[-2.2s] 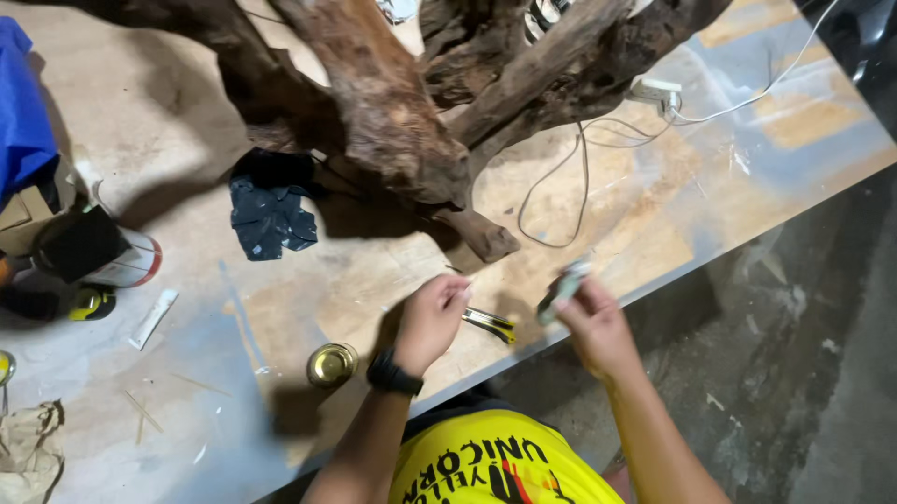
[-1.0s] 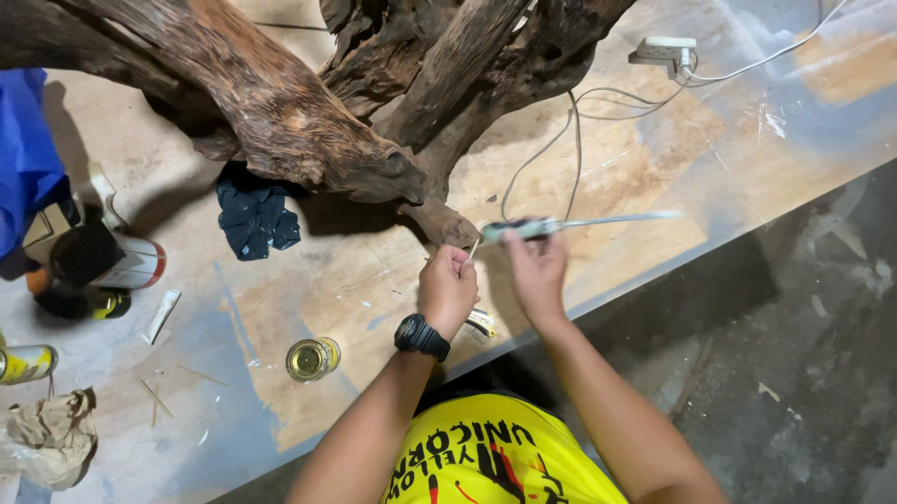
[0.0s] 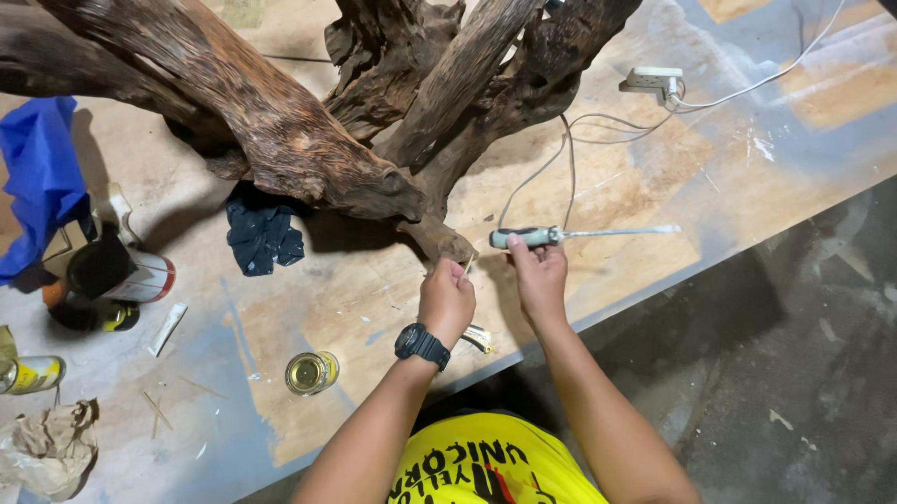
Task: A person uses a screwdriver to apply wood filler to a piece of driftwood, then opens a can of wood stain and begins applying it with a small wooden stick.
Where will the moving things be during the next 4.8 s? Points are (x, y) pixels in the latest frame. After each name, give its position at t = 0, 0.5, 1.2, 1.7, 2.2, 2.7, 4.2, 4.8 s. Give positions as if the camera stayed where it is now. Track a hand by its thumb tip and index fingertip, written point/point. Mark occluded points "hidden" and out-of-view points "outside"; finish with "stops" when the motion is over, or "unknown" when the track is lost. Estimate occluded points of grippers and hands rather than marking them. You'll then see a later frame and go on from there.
flathead screwdriver with gray-green handle: (577, 234) (574, 238) (564, 257) (573, 259) (569, 249) (568, 245) (559, 257) (556, 252)
right hand: (511, 235)/(528, 232) (506, 247)/(519, 236) (494, 253)/(508, 243) (502, 250)/(512, 239) (496, 251)/(501, 242) (496, 248)/(500, 239) (491, 252)/(494, 247) (488, 255)/(493, 246)

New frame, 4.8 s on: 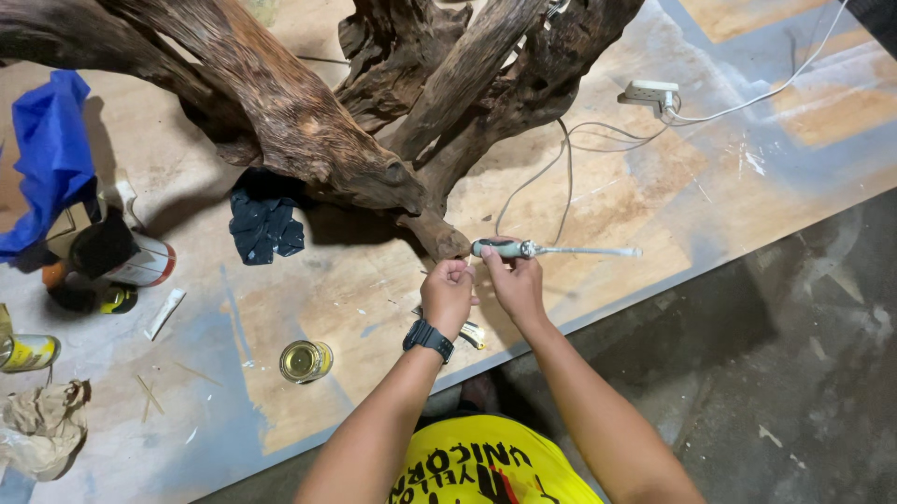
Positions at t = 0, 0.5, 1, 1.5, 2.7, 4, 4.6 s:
flathead screwdriver with gray-green handle: (552, 249) (552, 249) (549, 237) (527, 275) (485, 274) stops
thin wooden stick: (465, 262) (466, 263) (464, 265) hidden (480, 307) (459, 302) (447, 306)
left hand: (470, 270)/(468, 269) (467, 269)/(467, 271) (466, 274)/(464, 274) (472, 305)/(477, 292) (466, 296)/(467, 293) (426, 291)/(441, 294) (421, 295)/(431, 298)
right hand: (486, 249)/(491, 241) (482, 249)/(486, 242) (481, 245)/(485, 243) (496, 303)/(501, 314) (494, 323)/(487, 322) (487, 309)/(475, 320) (472, 309)/(460, 321)

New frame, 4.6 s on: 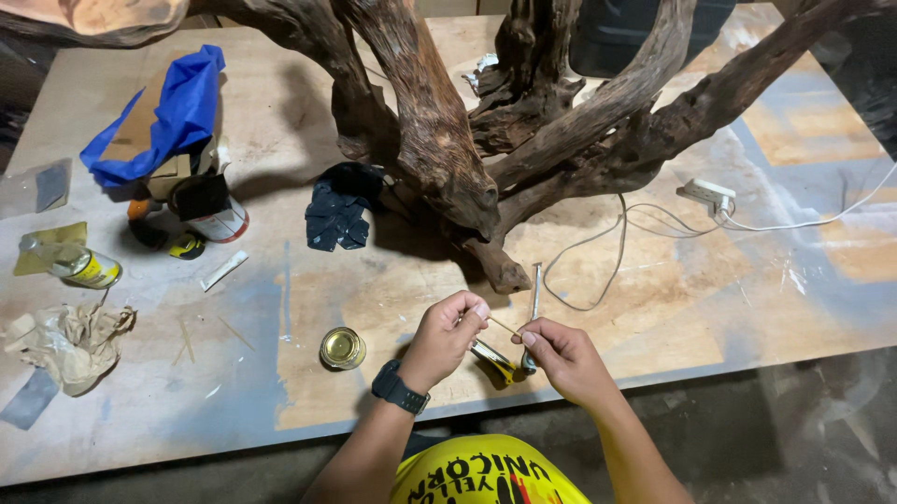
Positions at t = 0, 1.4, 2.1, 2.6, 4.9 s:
thin wooden stick: (503, 325) (517, 321) (519, 327) (517, 320) (470, 301)
left hand: (482, 308)/(489, 314) (474, 311)/(471, 332) (477, 319)/(478, 335) (473, 314)/(471, 325) unknown
right hand: (527, 334)/(511, 341) (525, 326)/(522, 320) (524, 331)/(520, 327) (515, 324)/(513, 322) (463, 301)/(449, 290)

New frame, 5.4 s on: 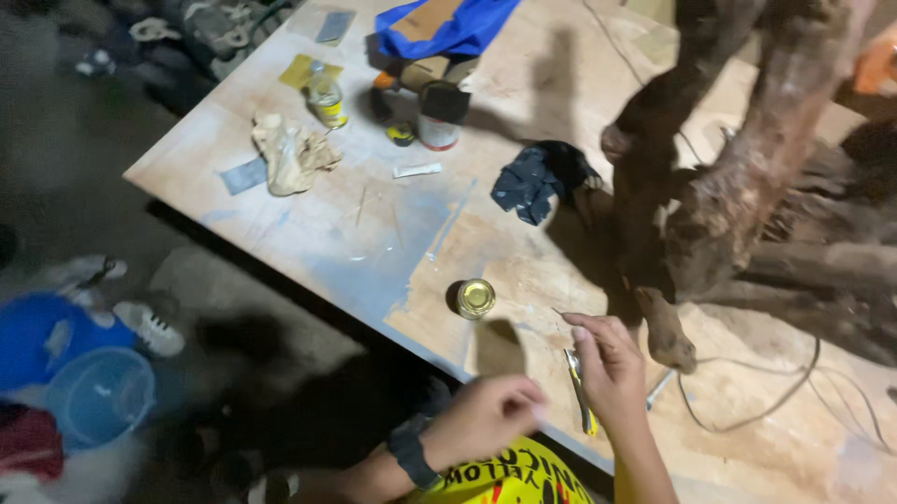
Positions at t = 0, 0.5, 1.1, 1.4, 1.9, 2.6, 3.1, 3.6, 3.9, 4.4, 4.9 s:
flathead screwdriver with gray-green handle: (655, 392) (655, 392) (655, 392) (657, 401) (662, 389) (546, 395) (536, 375) (515, 353) (512, 388) outside outside
thin wooden stick: (566, 316) (508, 306) (454, 297) (475, 322) (511, 368) (509, 355) (508, 348) stops
yellow and black utility knife: (580, 392) (580, 392) (580, 392) (580, 392) (580, 392) (580, 392) (580, 392) (577, 389) (567, 451) outside outside
left hand: (544, 414)/(550, 414) (416, 283)/(432, 289) (456, 287)/(472, 281) (477, 318)/(489, 336) (536, 383)/(544, 396) (541, 356)/(535, 343) (533, 377)/(533, 372) (506, 361)/(514, 367) (502, 391)/(497, 408) outside outside
right hand: (577, 331)/(565, 318) (411, 289)/(410, 287) (509, 364)/(525, 351) (617, 419)/(618, 419) (635, 401)/(645, 406) (519, 401)/(527, 401) (513, 385)/(515, 381) (569, 397)/(584, 395) (551, 454)/(576, 445) outside outside

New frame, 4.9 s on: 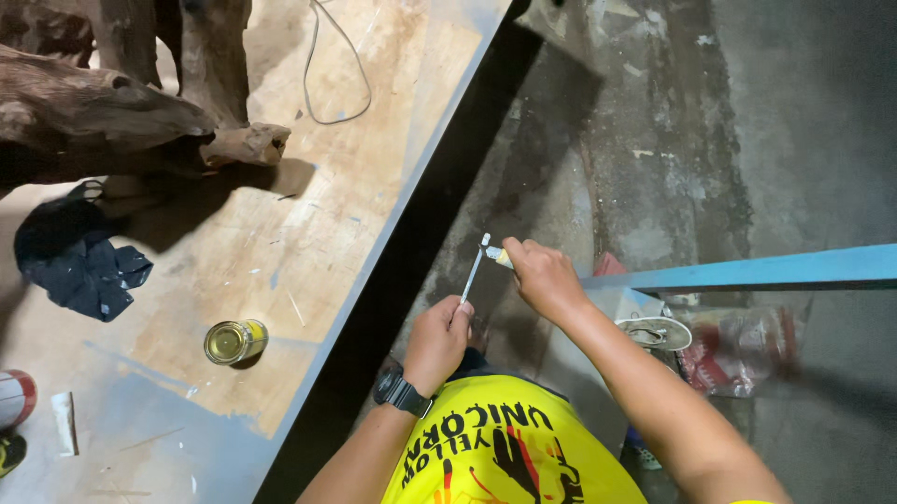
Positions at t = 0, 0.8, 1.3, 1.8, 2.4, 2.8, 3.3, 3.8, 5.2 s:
flathead screwdriver with gray-green handle: (462, 301) (459, 307) (457, 309) (471, 301) (464, 302) (458, 304) (460, 297) (474, 301) (490, 301)
yellow and black utility knife: (502, 258) (494, 246) (501, 251) (506, 253) (499, 250) (522, 233) (493, 240) (523, 211) (508, 239)
left hand: (463, 307)/(473, 315) (461, 313)/(470, 321) (460, 312)/(461, 333) (469, 305)/(472, 323) (461, 309)/(467, 315) (454, 309)/(459, 332) (457, 300)/(457, 328) (466, 310)/(471, 328) (481, 294)/(493, 308)
right hand: (514, 266)/(513, 257) (515, 250)/(512, 244) (516, 264)/(509, 242) (524, 261)/(517, 248) (515, 258)/(504, 243) (539, 246)/(524, 230) (510, 253)/(500, 236) (544, 236)/(531, 213) (527, 249)/(510, 229)

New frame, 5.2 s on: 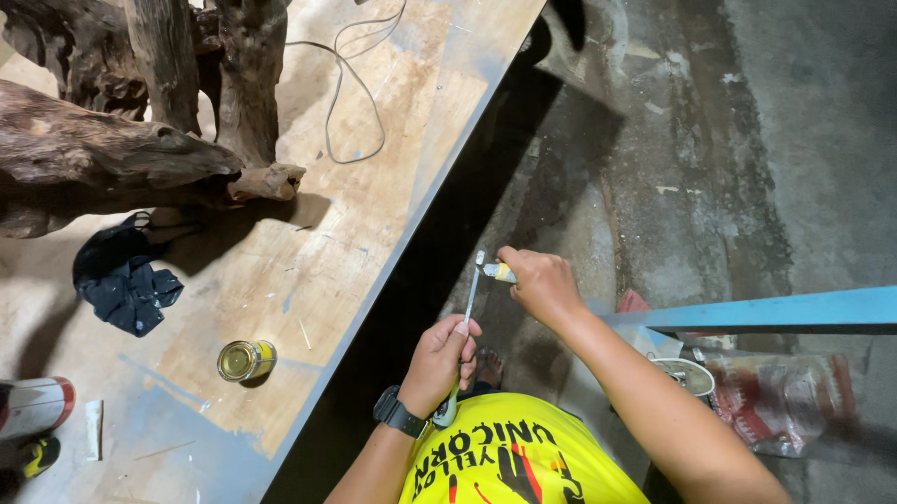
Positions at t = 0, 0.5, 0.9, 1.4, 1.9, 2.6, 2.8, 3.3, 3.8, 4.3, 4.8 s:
flathead screwdriver with gray-green handle: (464, 329) (485, 342) (469, 331) (471, 330) (470, 331) (464, 337) (463, 336) (465, 338) (468, 331) (473, 329) (477, 326)
yellow and black utility knife: (502, 272) (568, 223) (519, 271) (515, 274) (511, 273) (532, 251) (504, 275) (555, 235) (517, 282) (510, 271) (524, 266)
left hand: (470, 324)/(481, 338) (482, 342)/(492, 361) (474, 330)/(481, 345) (477, 329)/(487, 346) (475, 328)/(483, 348) (468, 334)/(475, 351) (468, 332)/(477, 350) (470, 338)/(479, 357) (476, 330)/(483, 339) (480, 331)/(488, 343) (483, 328)/(491, 343)
right hand: (522, 282)/(505, 262) (577, 251)/(566, 231) (537, 284)/(519, 261) (539, 283)/(521, 267) (530, 277)/(519, 265) (554, 266)/(536, 246) (528, 285)/(514, 270) (573, 251)/(559, 237) (544, 288)/(527, 273) (536, 274)/(527, 261) (544, 280)/(526, 257)

